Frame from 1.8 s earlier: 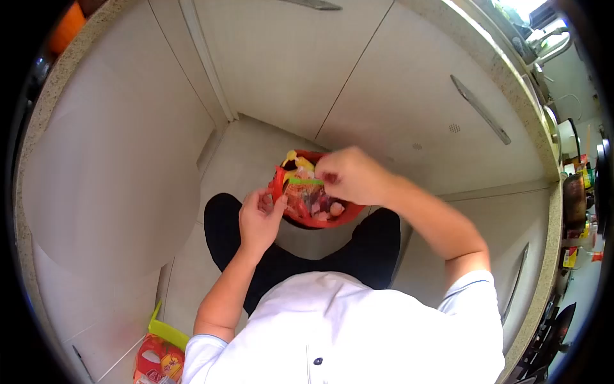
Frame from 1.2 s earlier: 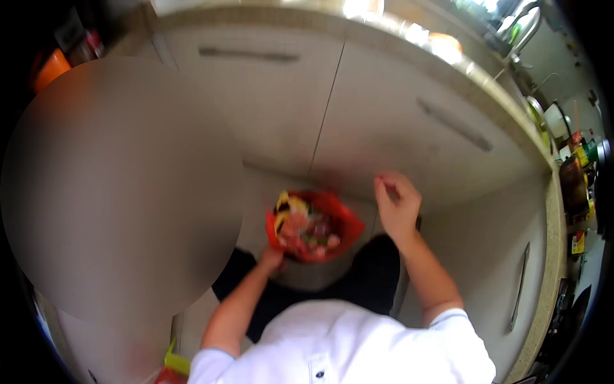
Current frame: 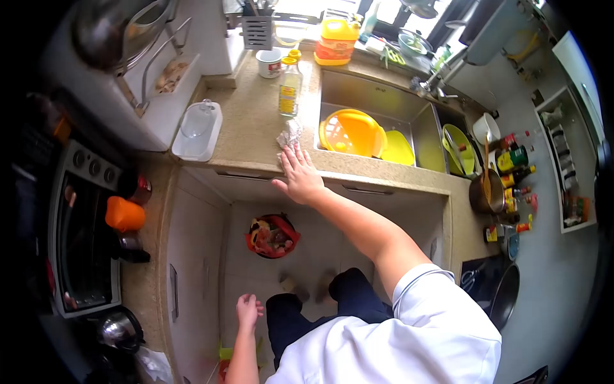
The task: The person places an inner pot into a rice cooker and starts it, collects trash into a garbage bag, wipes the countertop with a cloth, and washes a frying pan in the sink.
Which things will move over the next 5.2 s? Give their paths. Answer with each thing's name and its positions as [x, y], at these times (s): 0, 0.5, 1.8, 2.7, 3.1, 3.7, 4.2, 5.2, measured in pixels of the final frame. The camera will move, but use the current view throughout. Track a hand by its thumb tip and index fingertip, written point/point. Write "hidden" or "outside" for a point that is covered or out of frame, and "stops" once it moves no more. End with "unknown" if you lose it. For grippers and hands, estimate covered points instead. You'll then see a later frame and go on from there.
white cleaning cloth: [289, 136] [364, 145] [405, 106] [401, 100] [401, 111] [399, 104] [405, 106] [409, 118]
left hand: [252, 293]/[250, 291] [261, 265]/[255, 264] [406, 97]/[406, 102] [396, 90]/[402, 100] [398, 104]/[403, 109] [372, 88]/[380, 97] [401, 97]/[404, 103] [411, 107]/[418, 118]
right hand: [277, 182]/[286, 153] [354, 193]/[359, 164] [445, 94]/[450, 87] [408, 94]/[405, 94] [400, 100]/[405, 98] [403, 95]/[400, 96] [411, 95]/[407, 96] [405, 122]/[406, 120]

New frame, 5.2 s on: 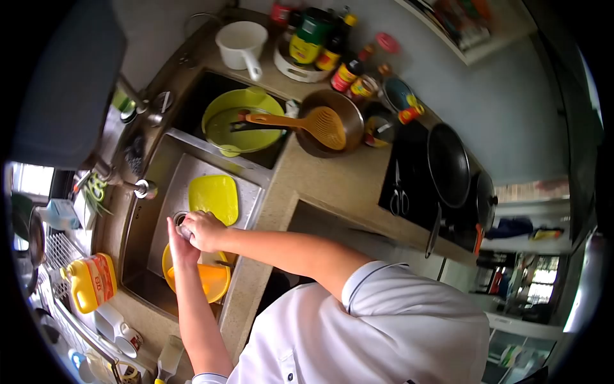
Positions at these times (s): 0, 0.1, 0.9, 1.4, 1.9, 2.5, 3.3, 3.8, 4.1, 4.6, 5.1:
white cleaning cloth: [185, 230] [186, 231] [185, 231] [321, 194] [413, 221] [391, 192] [284, 170] [375, 196] [295, 166] [214, 286] [211, 324]
black-handled kitchen scissors: [398, 193] [398, 193] [398, 193] [398, 193] [399, 185] [317, 206] [173, 242] [160, 245] [155, 264] [163, 334] [197, 380]
left hand: [169, 220]/[187, 216] [176, 229]/[190, 222] [172, 241]/[173, 236] [213, 205]/[210, 210] [395, 190]/[387, 183] [302, 236]/[300, 225] [178, 268]/[172, 262] [169, 271]/[162, 265] [168, 284]/[160, 280] [186, 346]/[180, 344] outside
right hand: [190, 238]/[186, 228] [193, 231]/[192, 224] [182, 226]/[185, 223] [351, 203]/[346, 204] [414, 227]/[413, 223] [382, 195]/[396, 184] [263, 178]/[266, 162] [346, 198]/[367, 190] [268, 187]/[286, 167] [213, 274]/[203, 280] [194, 321]/[195, 335]

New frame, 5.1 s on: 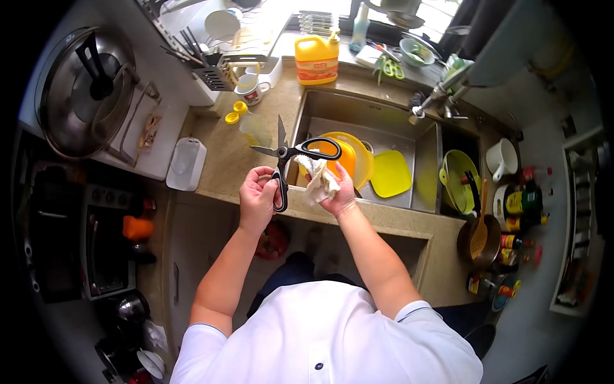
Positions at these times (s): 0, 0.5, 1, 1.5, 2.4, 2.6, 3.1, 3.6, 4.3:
white cleaning cloth: [319, 180] [285, 180] [272, 183] stops
black-handled kitchen scissors: [285, 154] [272, 146] [282, 147] [360, 186] [309, 262] [268, 258] [263, 250] [304, 245] [382, 120]
clear oil bottle with yellow cap: [252, 126] [252, 126] [252, 126] [258, 130] [233, 256] [245, 251] [263, 250] [266, 250] [262, 246]
left hand: [276, 177]/[274, 169] [270, 176]/[268, 170] [294, 178]/[293, 172] [260, 110]/[247, 106] [226, 255]/[225, 253] [245, 251]/[244, 249] [264, 251]/[261, 246] stops
right hand: [334, 163]/[313, 162] [283, 183]/[286, 173] [322, 173]/[311, 160] [369, 193]/[369, 192] [321, 262]/[324, 254] [280, 253]/[285, 256] [270, 244]/[275, 244] [294, 235]/[306, 226] [403, 121]/[396, 106]

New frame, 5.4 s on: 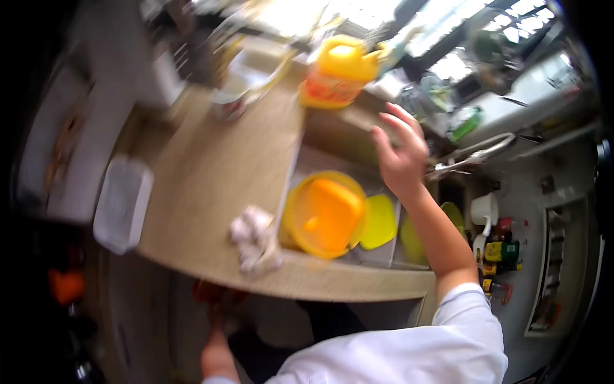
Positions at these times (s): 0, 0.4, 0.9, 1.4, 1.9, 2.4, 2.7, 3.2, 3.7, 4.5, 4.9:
trash bin with red bag: [220, 292] [220, 292] [220, 292] [223, 295] [222, 307] [220, 278] [195, 272] stops
white cleaning cloth: [255, 240] [255, 240] [255, 240] [255, 240] [255, 240] [255, 240] [255, 240] [255, 240] [255, 240] [349, 191] [424, 191]
clear oil bottle with yellow cap: [217, 297] [215, 299] [219, 308] [219, 302] [213, 335] [213, 335] [213, 335] [213, 335] [213, 335] hidden hidden
left hand: [227, 286]/[221, 285] [228, 294]/[223, 289] [234, 298]/[231, 291] [231, 302]/[231, 301] [200, 287]/[196, 285] [200, 281]/[200, 279] [177, 276]/[176, 272] [187, 295]/[182, 292] [232, 369]/[224, 359] [369, 209]/[365, 197] [424, 197]/[424, 187]
right hand: [393, 147]/[402, 135] [232, 317]/[229, 308] [226, 283]/[230, 277] [211, 278]/[212, 273] [241, 303]/[241, 298] [238, 266]/[240, 264] [215, 265]/[215, 262] [184, 320]/[181, 314] [349, 379]/[353, 368] [421, 313]/[420, 305] [473, 203]/[476, 198]

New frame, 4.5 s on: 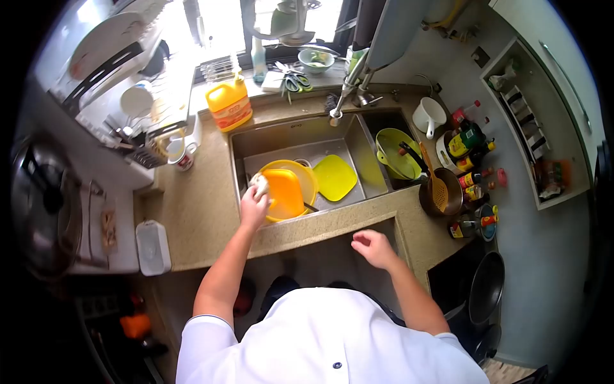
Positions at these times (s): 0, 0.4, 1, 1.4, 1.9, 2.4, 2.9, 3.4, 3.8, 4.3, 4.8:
white cleaning cloth: [259, 186] [326, 147] [331, 138] [327, 143] [326, 144] [332, 138] [326, 141] [328, 138] [332, 150] [348, 152] [349, 154]
metal faucet lever: [374, 100] [374, 100] [374, 100] [374, 100] [374, 100] [374, 100] [370, 95] [370, 86] [417, 107] stops
left hand: [273, 190]/[268, 183] [322, 153]/[322, 145] [329, 141]/[329, 137] [324, 123]/[325, 127] [324, 134]/[332, 134] [331, 127]/[333, 128] [330, 125]/[331, 131] [336, 125]/[335, 128] [326, 132]/[337, 141] [330, 153]/[328, 159] [279, 139]/[287, 151]
right hand: [354, 238]/[355, 232] [371, 128]/[374, 121] [338, 131]/[339, 128] [332, 136]/[330, 137] [321, 129]/[324, 130] [342, 133]/[342, 130] [367, 109]/[368, 104] [366, 110]/[371, 105] [335, 139]/[338, 142] [343, 138]/[345, 141] [337, 138]/[340, 144]

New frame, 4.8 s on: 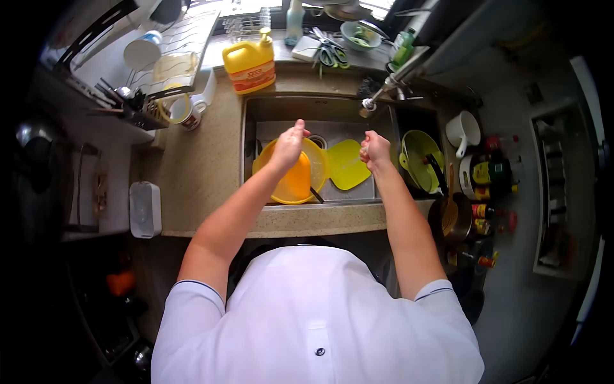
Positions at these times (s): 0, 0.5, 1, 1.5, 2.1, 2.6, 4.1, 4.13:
white cleaning cloth: [367, 150] [386, 151] [337, 144] [348, 156] [356, 160] [385, 194] [376, 197] [377, 197]
brown saucepan with black handle: [451, 222] [451, 222] [451, 222] [451, 222] [451, 222] [451, 222] [177, 171] [178, 169]
orange slotted spoon: [450, 212] [450, 212] [450, 212] [450, 212] [450, 212] [450, 212] [184, 176] [183, 174]
left hand: [294, 120]/[301, 133] [340, 134]/[343, 136] [324, 134]/[328, 127] [323, 132]/[328, 136] [362, 146]/[379, 158] [392, 190]/[391, 190] [175, 235]/[170, 234] [174, 234]/[170, 234]
right hand: [359, 129]/[361, 137] [384, 129]/[360, 132] [347, 154]/[350, 149] [342, 152]/[346, 144] [352, 159]/[354, 148] [396, 198]/[394, 197] [383, 191]/[378, 193] [384, 189]/[377, 191]

